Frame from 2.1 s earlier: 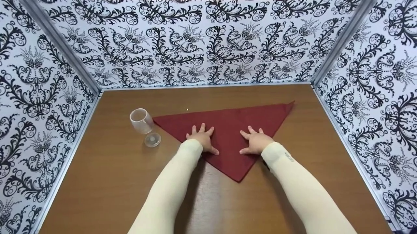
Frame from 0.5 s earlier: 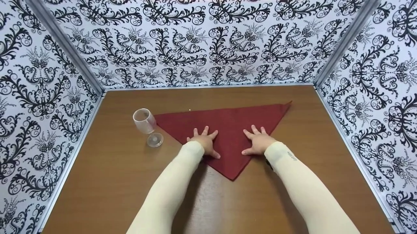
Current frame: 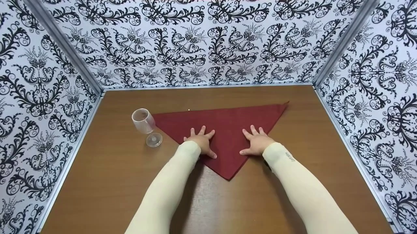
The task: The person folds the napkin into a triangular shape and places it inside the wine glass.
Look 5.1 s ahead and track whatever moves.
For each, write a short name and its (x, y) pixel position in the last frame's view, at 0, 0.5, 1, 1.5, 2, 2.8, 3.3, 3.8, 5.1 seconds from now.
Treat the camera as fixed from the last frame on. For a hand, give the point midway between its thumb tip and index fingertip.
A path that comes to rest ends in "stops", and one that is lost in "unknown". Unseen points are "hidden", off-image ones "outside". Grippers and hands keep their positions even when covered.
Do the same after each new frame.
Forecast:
right hand: (243, 143) (239, 151) (236, 155) (233, 161) (234, 167) (234, 166) (235, 166) (234, 170) (234, 159)

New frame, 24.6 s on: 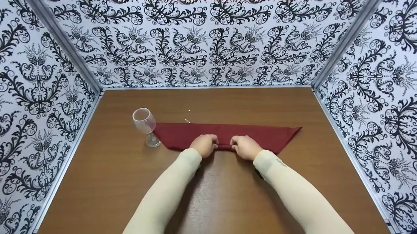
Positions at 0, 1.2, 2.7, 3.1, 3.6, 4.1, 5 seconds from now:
dark red cloth napkin: (225, 137) (225, 137) (227, 139) (227, 139) (228, 141) (228, 144) (234, 143)
left hand: (218, 148) (220, 149) (224, 152) (224, 151) (222, 150) (223, 152) (228, 149)
right hand: (233, 149) (231, 150) (236, 152) (236, 152) (237, 150) (238, 152) (244, 151)

